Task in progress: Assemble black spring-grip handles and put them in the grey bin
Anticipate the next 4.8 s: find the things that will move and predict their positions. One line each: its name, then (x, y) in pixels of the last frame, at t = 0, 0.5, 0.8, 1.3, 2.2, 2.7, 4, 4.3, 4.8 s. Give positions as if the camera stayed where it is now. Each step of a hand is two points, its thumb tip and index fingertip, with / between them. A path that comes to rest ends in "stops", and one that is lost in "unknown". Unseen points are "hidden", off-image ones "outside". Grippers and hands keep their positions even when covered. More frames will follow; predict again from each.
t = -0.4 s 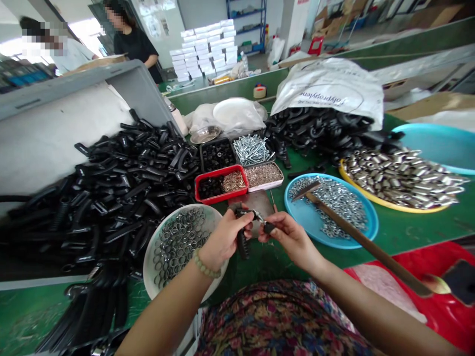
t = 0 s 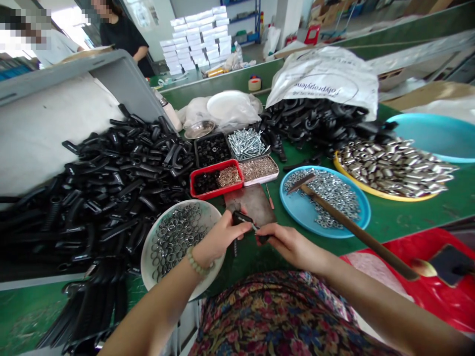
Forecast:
wooden-handled hammer: (352, 227) (352, 227) (352, 227) (352, 227) hidden hidden (341, 220) (325, 225) (330, 227)
bolt with black knob: (259, 233) (262, 240) (260, 233) (253, 230) (252, 218) stops
short black plastic handle: (237, 227) (239, 229) (239, 229) (235, 229) (249, 211) stops
right hand: (268, 239)/(259, 235) (266, 241)/(259, 239) (264, 236)/(261, 222) (257, 233)/(255, 222) (221, 177)/(221, 177) (225, 172)/(223, 172) (294, 190)/(296, 181) (291, 196)/(289, 190) (290, 194)/(288, 189)

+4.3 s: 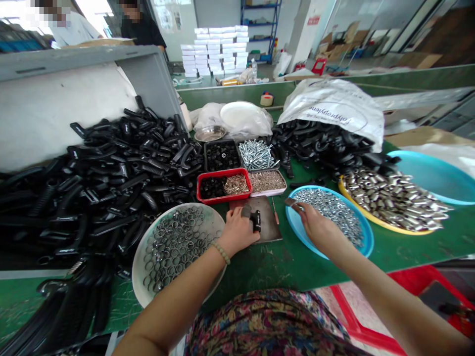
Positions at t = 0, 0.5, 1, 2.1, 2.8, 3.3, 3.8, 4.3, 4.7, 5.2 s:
wooden-handled hammer: (338, 247) (344, 250) (367, 233) stops
short black plastic handle: (255, 221) (255, 222) (250, 215) (247, 217) (248, 214) (262, 215) (260, 222) (254, 247) (253, 252) (247, 222)
hooked black plastic handle: hidden hidden hidden hidden hidden hidden (317, 145) (298, 242) (289, 248) (240, 214)
silver coil spring: hidden hidden hidden (260, 209) (260, 209) (255, 199) (249, 196) (257, 209) (258, 213) (262, 215)
left hand: (256, 230)/(252, 213) (255, 228)/(258, 213) (254, 196)/(250, 193) (264, 219)/(246, 193) (262, 217)/(255, 201) (266, 208)/(266, 204) (255, 201)/(255, 207) (265, 217)/(262, 219) (263, 217)/(258, 223) (255, 226)/(258, 223)
right hand: (301, 213)/(298, 206) (300, 211)/(297, 205) (364, 187)/(357, 182) (265, 210)/(265, 206) (267, 213)/(266, 209) (288, 158)/(281, 159) (303, 150)/(300, 146) (272, 199)/(275, 215) (263, 201)/(265, 218) (242, 182)/(242, 182)

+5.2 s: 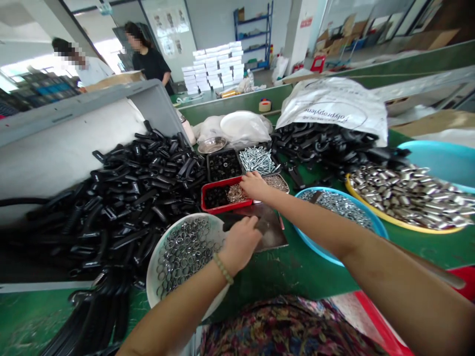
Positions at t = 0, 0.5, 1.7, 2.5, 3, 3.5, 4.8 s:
wooden-handled hammer: (375, 237) (375, 237) (375, 237) (329, 253) (377, 246) stops
short black plastic handle: (249, 230) (249, 234) (258, 231) (259, 232) (259, 228) (250, 237) (249, 239)
hooked black plastic handle: (241, 222) (249, 218) (256, 217) (253, 219) (251, 217) (267, 240) (265, 239)
left hand: (256, 234)/(260, 231) (234, 189)/(236, 190) (253, 219)/(257, 204) (255, 235)/(257, 219) (255, 232)/(262, 225) (254, 215)/(247, 217) (258, 184)/(258, 185)
right hand: (243, 190)/(244, 191) (250, 190)/(245, 187) (290, 217)/(285, 207) (281, 219)/(279, 217) (319, 211)/(319, 205) (269, 185)/(270, 186) (259, 216)/(258, 218)

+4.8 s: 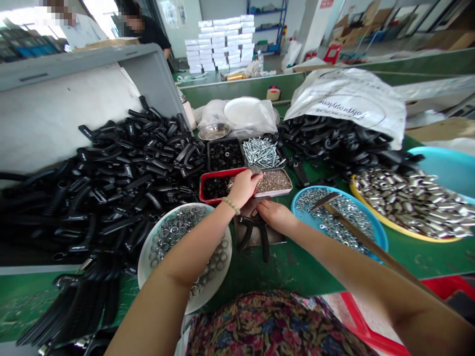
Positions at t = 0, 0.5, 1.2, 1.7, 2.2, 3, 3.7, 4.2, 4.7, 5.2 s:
wooden-handled hammer: (376, 249) (376, 249) (386, 257) (391, 259) (319, 250) (330, 255) (340, 259) (338, 258) (343, 265) (336, 267)
short black plastic handle: (246, 233) (249, 228) (248, 226) (249, 227) (248, 223) (248, 230) (248, 230) (248, 230) (248, 230) (249, 226)
left hand: (262, 177)/(261, 179) (256, 220)/(252, 220) (254, 221)/(251, 221) (253, 229)/(254, 228) (253, 231)/(256, 225) (248, 189)/(246, 185) (268, 176)/(266, 179) (269, 177)/(268, 181) (261, 194)/(260, 195) (259, 221)/(254, 220)
right hand: (259, 211)/(257, 213) (289, 203)/(282, 197) (339, 222)/(343, 222) (338, 221)/(341, 219) (284, 218)/(277, 203) unknown

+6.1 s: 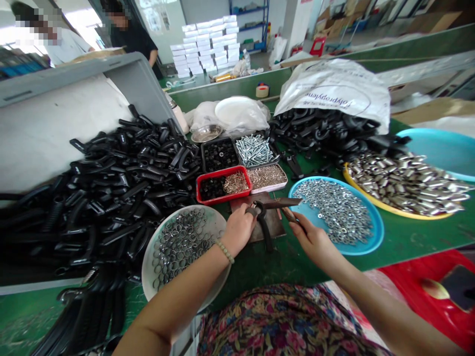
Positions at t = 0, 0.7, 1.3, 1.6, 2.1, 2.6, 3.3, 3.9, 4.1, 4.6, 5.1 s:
wooden-handled hammer: (324, 253) (343, 252) (368, 237) (359, 234) (359, 234) (359, 234) (359, 234) (371, 240) (378, 238) (310, 248) (366, 242)
thin red-handled pin tool: (279, 209) (279, 209) (279, 209) (279, 210) (265, 209) (260, 213) (276, 203) (287, 208) stops
left hand: (256, 216)/(252, 217) (256, 214)/(253, 215) (250, 230)/(253, 230) (250, 227)/(254, 220) (248, 225)/(254, 219) (248, 225)/(253, 218) (250, 221)/(251, 216) (256, 225)/(257, 226) (254, 231)/(253, 223) (246, 243)/(250, 232) (221, 194)/(222, 193)
right hand: (291, 224)/(285, 214) (309, 220)/(304, 211) (292, 212)/(286, 207) (277, 215)/(280, 216) (270, 205)/(266, 211) (263, 203)/(264, 212) (279, 192)/(276, 199) (314, 208)/(312, 197) (328, 210)/(327, 201) (275, 223)/(267, 211) (328, 210)/(324, 194)

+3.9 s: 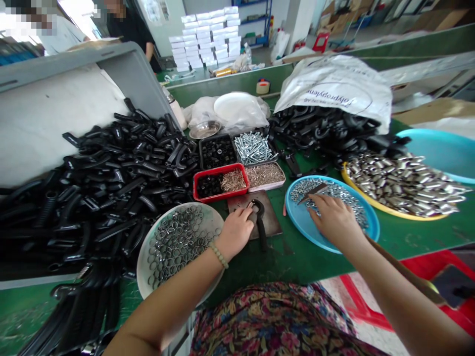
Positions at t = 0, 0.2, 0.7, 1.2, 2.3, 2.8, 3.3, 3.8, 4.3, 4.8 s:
wooden-handled hammer: (367, 240) (373, 238) (305, 248) (361, 241) (359, 250) (359, 250) hidden hidden hidden hidden
short black plastic handle: (245, 221) (245, 223) (242, 225) (243, 224) (254, 225) (251, 221) (229, 242) (40, 323) hidden hidden
hooked black plastic handle: (260, 224) (260, 225) (258, 227) (260, 224) (274, 224) (269, 226) (239, 230) (62, 315) hidden hidden
silver coil spring: (251, 205) (250, 204) (249, 207) (248, 204) (258, 197) (256, 201) (218, 222) (43, 293) hidden hidden
stack of assembled black hand grips: (83, 311) (83, 311) (83, 311) (83, 311) (83, 311) (83, 311) (83, 311) (83, 311) (75, 312) outside
left hand: (253, 223)/(253, 224) (250, 229)/(249, 221) (242, 241)/(246, 230) (218, 191)/(219, 191) (236, 210)/(234, 205) (234, 220)/(239, 208) (225, 267)/(230, 255) (26, 322)/(15, 345) (54, 295)/(60, 308) outside
right hand: (311, 207)/(310, 196) (325, 209)/(324, 200) (271, 222)/(263, 209) (324, 209)/(321, 193) (271, 214)/(274, 223) (263, 220)/(270, 229) (231, 243)/(232, 237) (57, 323)/(71, 328) (43, 308)/(82, 301) outside

